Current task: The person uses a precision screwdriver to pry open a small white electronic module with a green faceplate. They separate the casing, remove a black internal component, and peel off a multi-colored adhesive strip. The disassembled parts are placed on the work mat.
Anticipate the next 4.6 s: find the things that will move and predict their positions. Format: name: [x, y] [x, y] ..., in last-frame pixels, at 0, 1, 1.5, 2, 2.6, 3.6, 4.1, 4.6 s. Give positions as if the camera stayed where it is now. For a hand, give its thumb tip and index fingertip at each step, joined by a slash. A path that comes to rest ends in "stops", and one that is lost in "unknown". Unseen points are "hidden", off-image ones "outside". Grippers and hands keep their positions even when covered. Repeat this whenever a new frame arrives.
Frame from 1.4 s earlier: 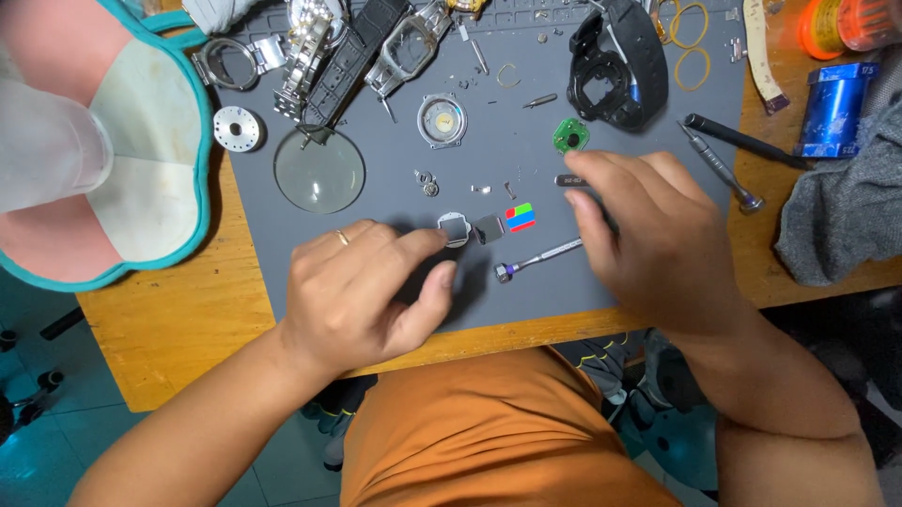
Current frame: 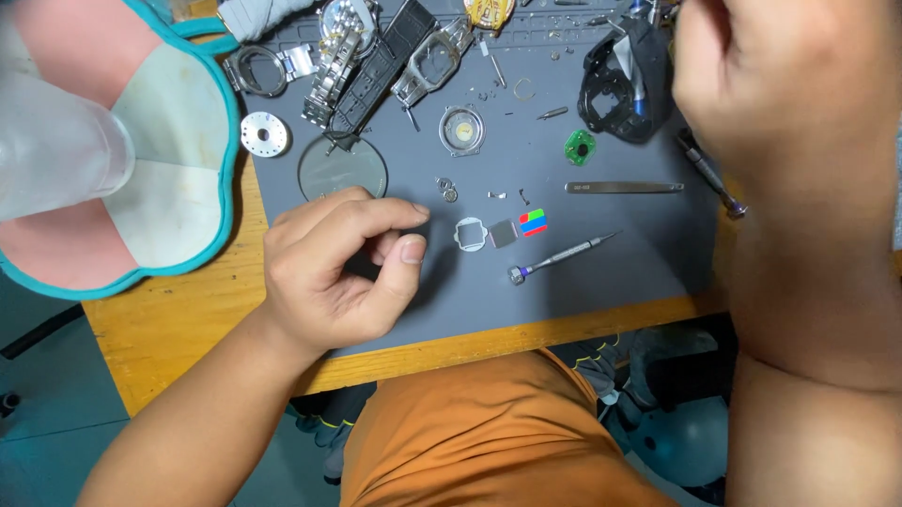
black-handled brush with pink bristles: hidden hidden hidden hidden [658, 32] [658, 32] [658, 32] [675, 90]
left hand: [413, 229]/[417, 222] [413, 229]/[418, 219] [389, 205]/[396, 192] [403, 208]/[407, 171] [387, 235]/[430, 256] [473, 359]/[479, 333] [480, 366]/[481, 342] [488, 332]/[481, 290]
right hand: outside/[751, 49] [561, 176]/[542, 179] [672, 88]/[655, 105] outside/[864, 28] [798, 215]/[799, 205] [791, 237]/[788, 221] [749, 9]/[765, 30] unknown

